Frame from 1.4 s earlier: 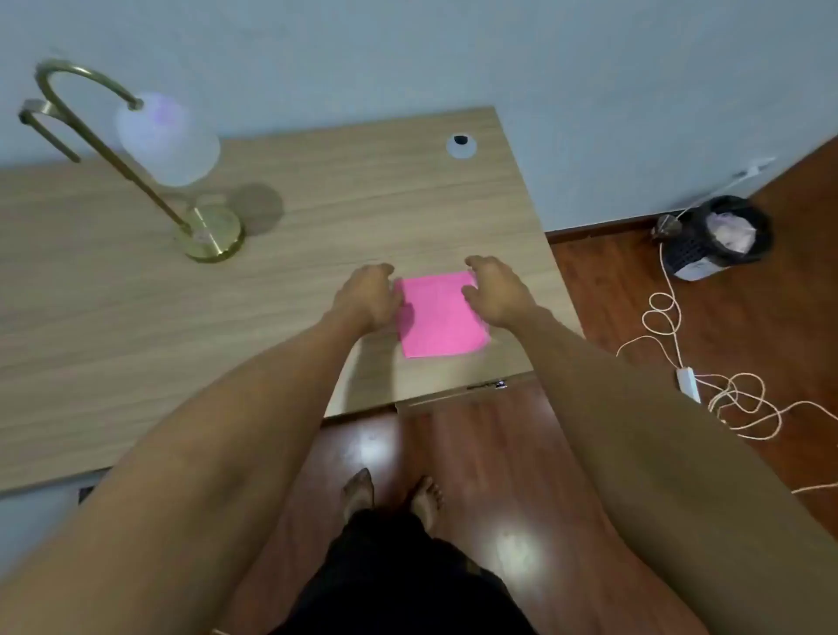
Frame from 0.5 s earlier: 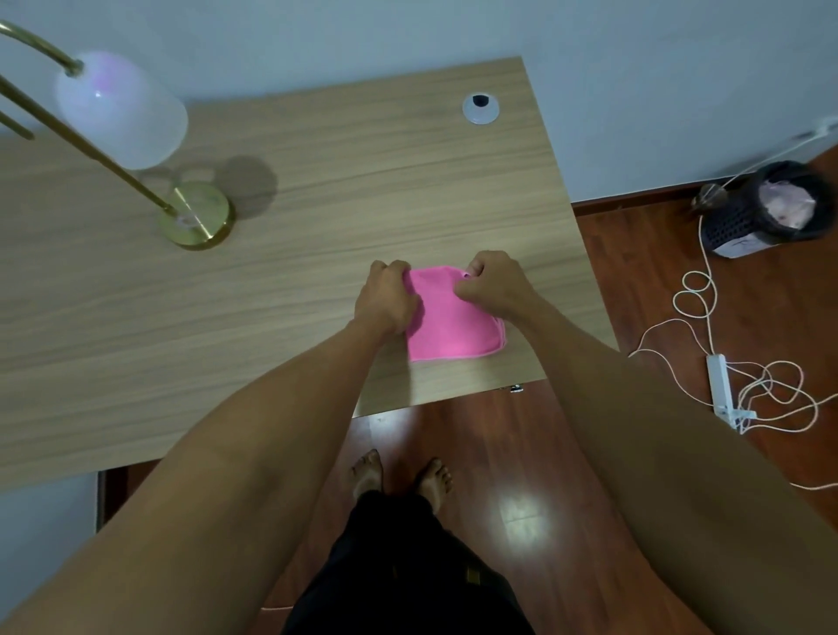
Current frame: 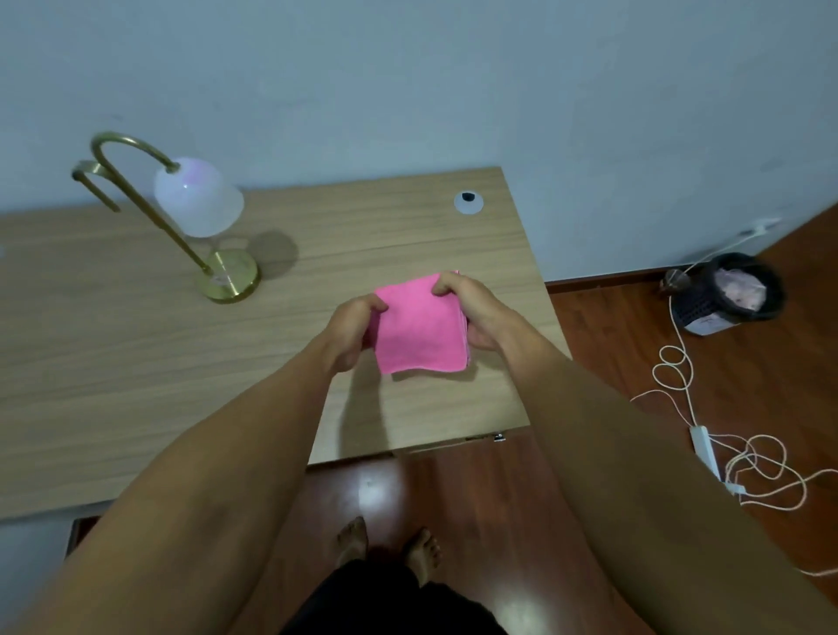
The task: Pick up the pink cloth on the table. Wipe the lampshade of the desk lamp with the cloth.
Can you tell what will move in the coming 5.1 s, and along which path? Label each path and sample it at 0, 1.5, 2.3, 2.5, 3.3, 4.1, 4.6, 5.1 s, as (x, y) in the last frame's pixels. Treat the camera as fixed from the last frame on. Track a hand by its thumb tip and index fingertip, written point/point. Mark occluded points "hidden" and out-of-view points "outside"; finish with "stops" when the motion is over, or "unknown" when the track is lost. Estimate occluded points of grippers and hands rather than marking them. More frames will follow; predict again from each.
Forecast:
pink cloth: (422, 325) (206, 176) (179, 186) (167, 181) (168, 192) (176, 208) (175, 221) (160, 212)
left hand: (385, 310)/(391, 311) (112, 176)/(67, 151) (135, 186)/(108, 182) (134, 186)/(108, 183) (134, 186)/(107, 182) (130, 187)/(103, 182) stops
right hand: (429, 294)/(431, 298) (213, 165)/(222, 157) (191, 204)/(187, 157) (174, 202)/(186, 159) (180, 216)/(184, 164) (168, 252)/(155, 191) (170, 268)/(157, 217) (158, 242)/(156, 201)

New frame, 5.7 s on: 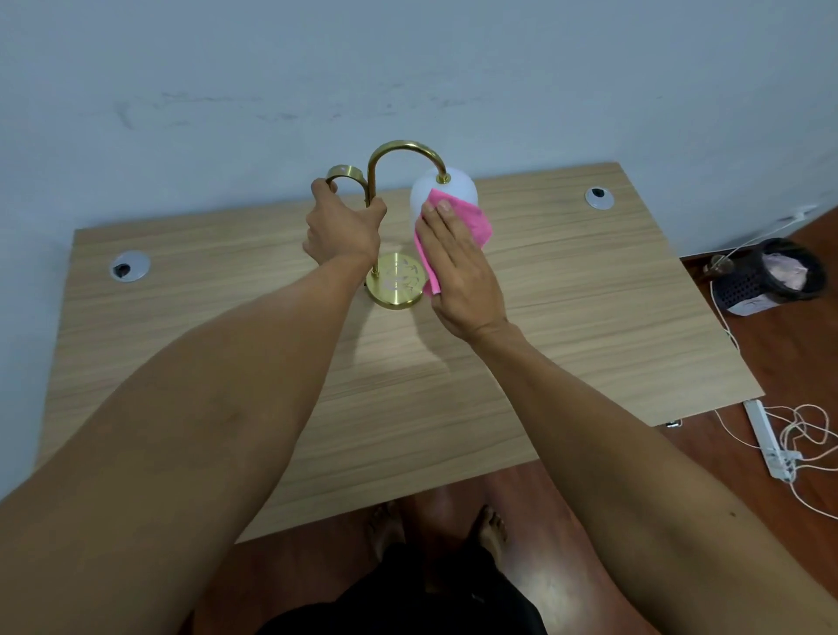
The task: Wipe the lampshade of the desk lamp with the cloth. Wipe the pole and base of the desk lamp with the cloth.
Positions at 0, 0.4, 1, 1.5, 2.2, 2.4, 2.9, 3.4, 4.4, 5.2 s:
pink cloth: (452, 230) (465, 288) (484, 209) (442, 207) (441, 218) (436, 211) (457, 240) (389, 277) (499, 235) (401, 136)
left hand: (375, 198)/(333, 190) (378, 195)/(336, 190) (377, 196)/(352, 172) (382, 194)/(361, 156) (386, 194)/(358, 155) (387, 194)/(355, 156) (379, 185)/(335, 165) (372, 185)/(331, 177) (373, 185)/(330, 176) (366, 195)/(331, 200)
right hand: (435, 264)/(430, 219) (470, 302)/(470, 246) (502, 196)/(488, 188) (456, 204)/(441, 195) (444, 218)/(431, 199) (445, 181)/(433, 180) (476, 229)/(469, 215) (416, 261)/(407, 254) (527, 217)/(521, 208) (383, 153)/(353, 138)

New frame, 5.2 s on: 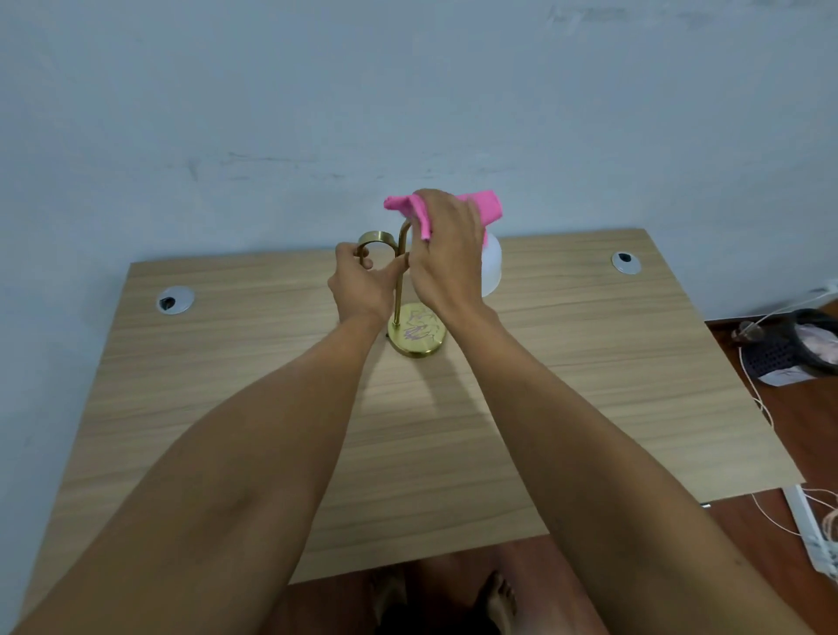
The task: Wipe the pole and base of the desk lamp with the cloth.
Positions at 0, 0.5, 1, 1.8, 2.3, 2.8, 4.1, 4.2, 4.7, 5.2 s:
pink cloth: (444, 209) (452, 213) (434, 219) (398, 244) (403, 265) (398, 234) (455, 223) (461, 220) (415, 328) (407, 276)
left hand: (404, 256)/(371, 257) (410, 261)/(374, 268) (372, 269)/(370, 271) (356, 285)/(361, 282) (369, 274)/(366, 275) (368, 276)/(365, 271) (373, 269)/(364, 272) (373, 270)/(364, 272) (371, 267)/(365, 268) (370, 247)/(377, 251)
right hand: (426, 223)/(400, 209) (446, 239)/(421, 208) (415, 246)/(390, 219) (388, 291)/(366, 246) (407, 312)/(390, 256) (395, 278)/(380, 227) (438, 252)/(432, 202) (444, 249)/(440, 202) (429, 316)/(420, 288) (407, 272)/(404, 236)

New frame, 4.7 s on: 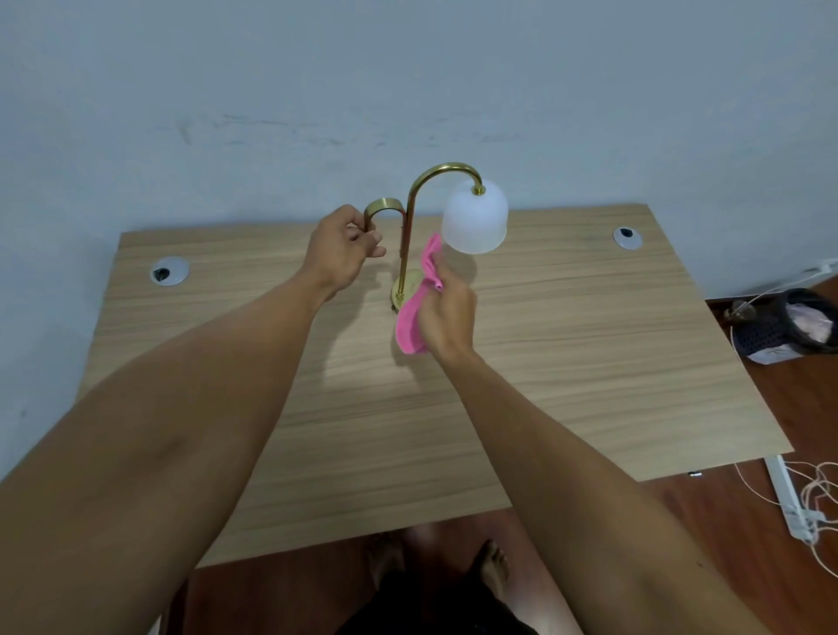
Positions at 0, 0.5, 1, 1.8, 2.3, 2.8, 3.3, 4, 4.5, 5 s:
pink cloth: (419, 297) (411, 243) (462, 322) (443, 283) (442, 287) (445, 293) (445, 293) (445, 295) (436, 292) (442, 280)
left hand: (374, 234)/(368, 235) (374, 212)/(381, 217) (378, 293)/(372, 283) (407, 266)/(402, 263) stops
right hand: (433, 285)/(423, 257) (412, 239)/(408, 202) (487, 308)/(478, 299) (426, 306)/(416, 277) (426, 313)/(415, 289) (436, 321)/(420, 305) (439, 313)/(427, 298) (450, 318)/(432, 301) (431, 316)/(414, 302) (431, 294)/(415, 279)

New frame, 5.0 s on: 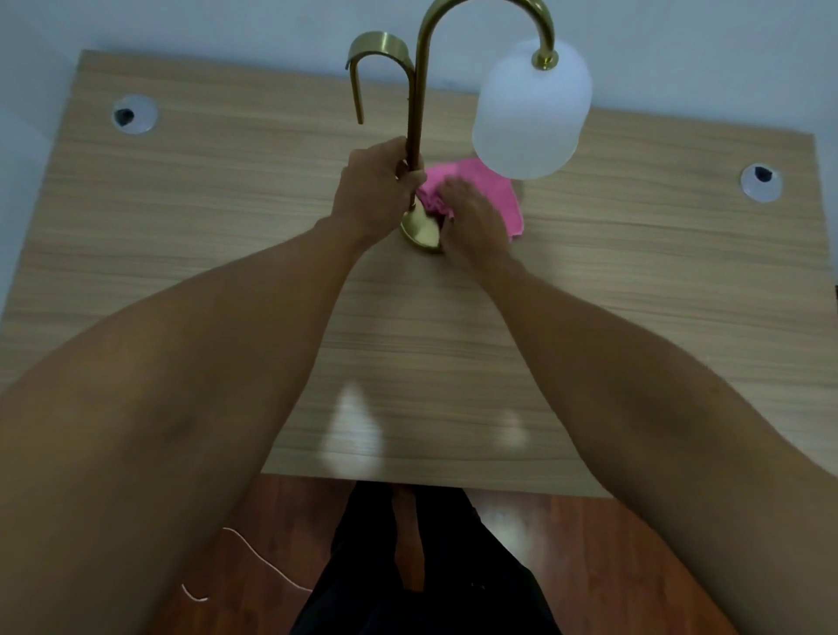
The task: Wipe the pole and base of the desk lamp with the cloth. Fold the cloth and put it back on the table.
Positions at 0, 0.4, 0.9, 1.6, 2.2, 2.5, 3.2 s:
pink cloth: (473, 195) (471, 230) (425, 278) (406, 301) (414, 326) (462, 339) (692, 432)
left hand: (419, 171)/(416, 167) (419, 167)/(415, 166) (425, 176)/(415, 170) (370, 260)/(380, 276) (364, 282)/(377, 286) (414, 292)/(425, 301) (653, 392)/(650, 399)
right hand: (453, 212)/(438, 187) (449, 253)/(448, 212) (440, 267)/(432, 257) (449, 303)/(441, 300) (464, 305)/(460, 303) (518, 316)/(509, 315) (746, 409)/(743, 418)

